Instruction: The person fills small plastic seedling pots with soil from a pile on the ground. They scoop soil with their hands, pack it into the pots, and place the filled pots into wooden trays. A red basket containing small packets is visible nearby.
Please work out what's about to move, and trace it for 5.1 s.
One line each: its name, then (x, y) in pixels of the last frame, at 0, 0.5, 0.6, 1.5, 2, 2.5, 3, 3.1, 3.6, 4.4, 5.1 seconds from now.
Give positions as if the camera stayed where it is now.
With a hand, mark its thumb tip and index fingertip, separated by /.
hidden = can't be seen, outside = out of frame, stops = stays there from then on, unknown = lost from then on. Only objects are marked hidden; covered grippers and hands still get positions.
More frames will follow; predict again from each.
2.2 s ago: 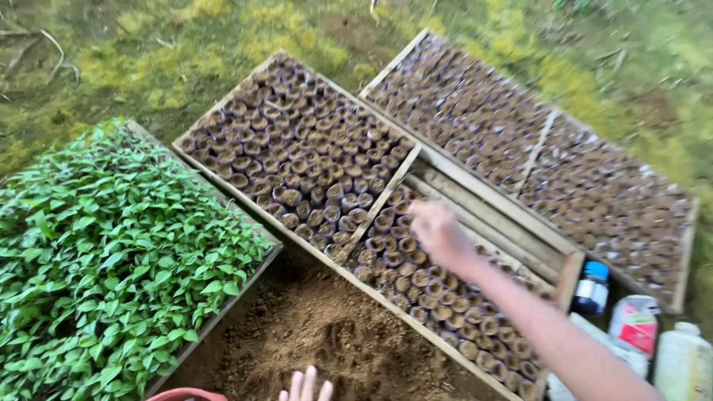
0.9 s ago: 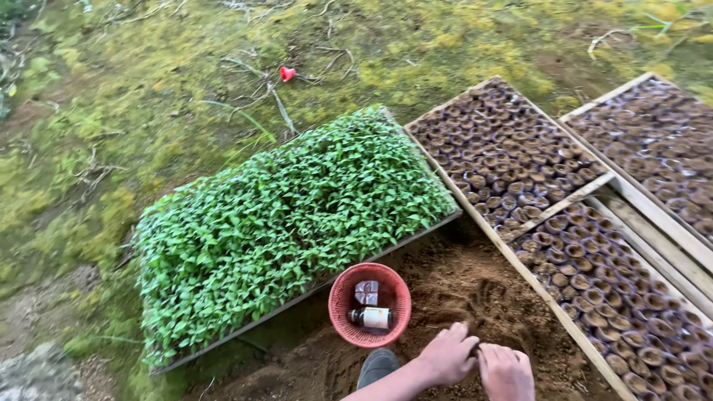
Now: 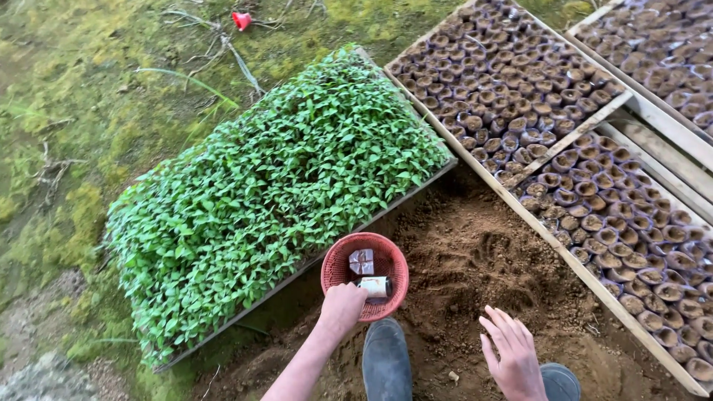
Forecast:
small clear plastic seedling bag: hidden hidden hidden hidden hidden hidden (460, 290) (483, 302) (513, 308) (517, 300) (510, 302)
left hand: (358, 299)/(361, 301) (373, 302)/(363, 308) (375, 302)/(366, 308) (369, 300)/(368, 305) (379, 300)/(376, 298) (373, 284)/(374, 291) (459, 286)/(452, 300) (484, 293)/(497, 297) (521, 290)/(524, 296) (513, 277)/(520, 286) (511, 292)/(512, 273)
right hand: (480, 341)/(481, 318) (490, 339)/(488, 324) (492, 342)/(489, 327) (496, 357)/(489, 350) (494, 362)/(486, 356) (495, 356)/(485, 354) (496, 305)/(487, 282) (496, 305)/(487, 285) (517, 309)/(517, 303) (522, 315)/(532, 297) (509, 317)/(517, 300)

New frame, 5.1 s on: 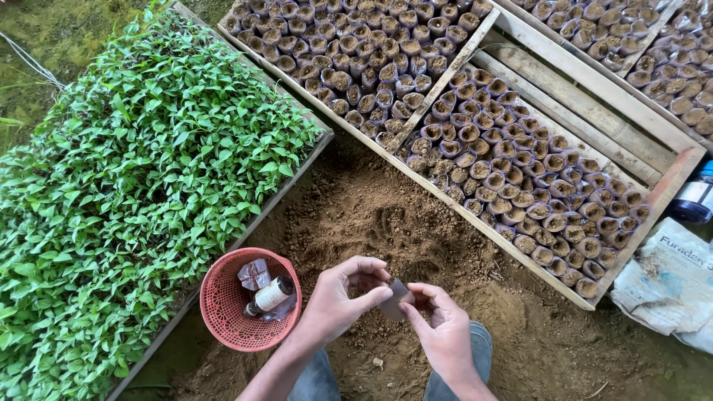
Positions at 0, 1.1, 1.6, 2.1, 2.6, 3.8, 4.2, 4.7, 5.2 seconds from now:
small clear plastic seedling bag: (396, 299) (392, 294) (385, 302) (384, 303) (399, 297) (394, 296) (394, 294) (355, 278) (375, 270)
left hand: (389, 293)/(389, 269) (383, 289)/(377, 267) (386, 290)/(383, 266) (389, 290)/(376, 259) (387, 289)/(382, 258) (387, 287)/(370, 250) (390, 295)/(375, 256) (370, 300)/(376, 274) (386, 296)/(384, 285)
right hand: (401, 310)/(408, 287) (395, 307)/(410, 283) (389, 304)/(385, 284) (390, 305)/(393, 286) (400, 294)/(399, 279) (378, 304)/(382, 278) (382, 306)/(386, 276) (412, 280)/(392, 262) (391, 282)/(384, 262)

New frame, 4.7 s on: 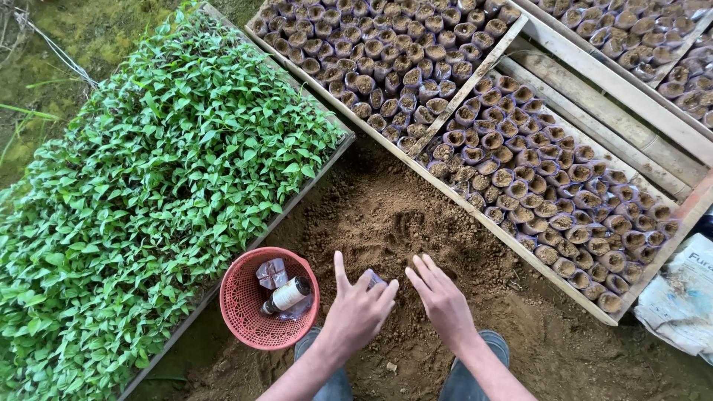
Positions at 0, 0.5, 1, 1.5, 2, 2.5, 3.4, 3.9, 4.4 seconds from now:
small clear plastic seedling bag: (374, 282) (394, 275) (385, 273) (386, 273) (384, 271) (384, 269) (381, 268) (381, 267) (386, 271)
left hand: (388, 305)/(396, 279) (403, 300)/(401, 290) (413, 313)/(388, 300) (415, 314)/(389, 300) (415, 314)/(386, 297) (414, 311)/(388, 298) (412, 309)/(385, 295) (411, 308)/(386, 298) (414, 312)/(387, 301)
right hand: (430, 286)/(411, 267) (411, 288)/(404, 267) (437, 273)/(431, 260) (432, 272)/(424, 255) (422, 272)/(411, 260) (410, 279)/(408, 257) (428, 280)/(410, 265) (410, 276)/(403, 256) (441, 283)/(434, 269)

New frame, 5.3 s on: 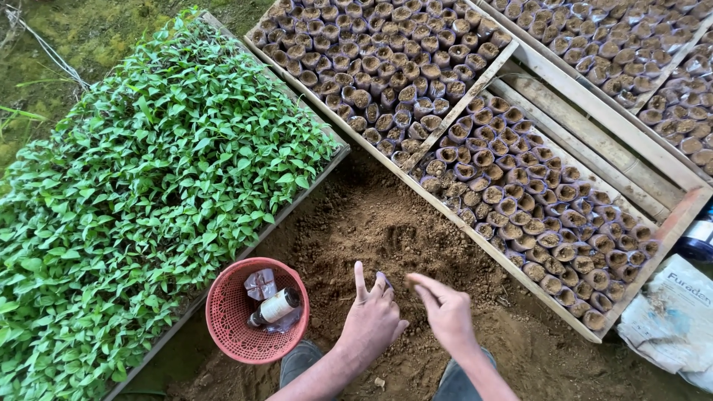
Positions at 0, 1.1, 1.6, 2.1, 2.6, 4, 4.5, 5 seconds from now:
left hand: (405, 328)/(382, 316) (406, 330)/(378, 313) (403, 329)/(386, 306) (406, 333)/(377, 312) (402, 331)/(369, 307) (404, 325)/(374, 304) (404, 326)/(394, 295) (404, 326)/(374, 311)
right hand: (416, 293)/(410, 278) (426, 299)/(405, 282) (401, 299)/(394, 278) (411, 287)/(407, 273) (416, 298)/(405, 280) (414, 305)/(413, 277) (403, 298)/(398, 278) (437, 304)/(438, 288)

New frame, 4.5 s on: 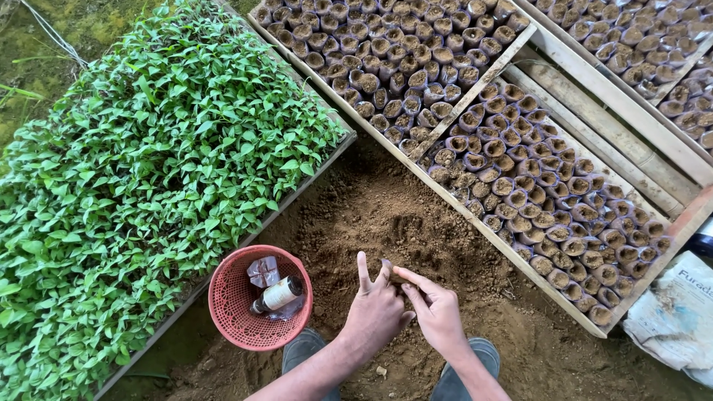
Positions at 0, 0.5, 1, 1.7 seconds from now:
left hand: (409, 317)/(399, 286) (408, 317)/(378, 301) (410, 317)/(380, 301) (409, 310)/(384, 302)
right hand: (409, 289)/(404, 270) (443, 296)/(444, 280) (438, 291)/(436, 271) (417, 285)/(410, 272)

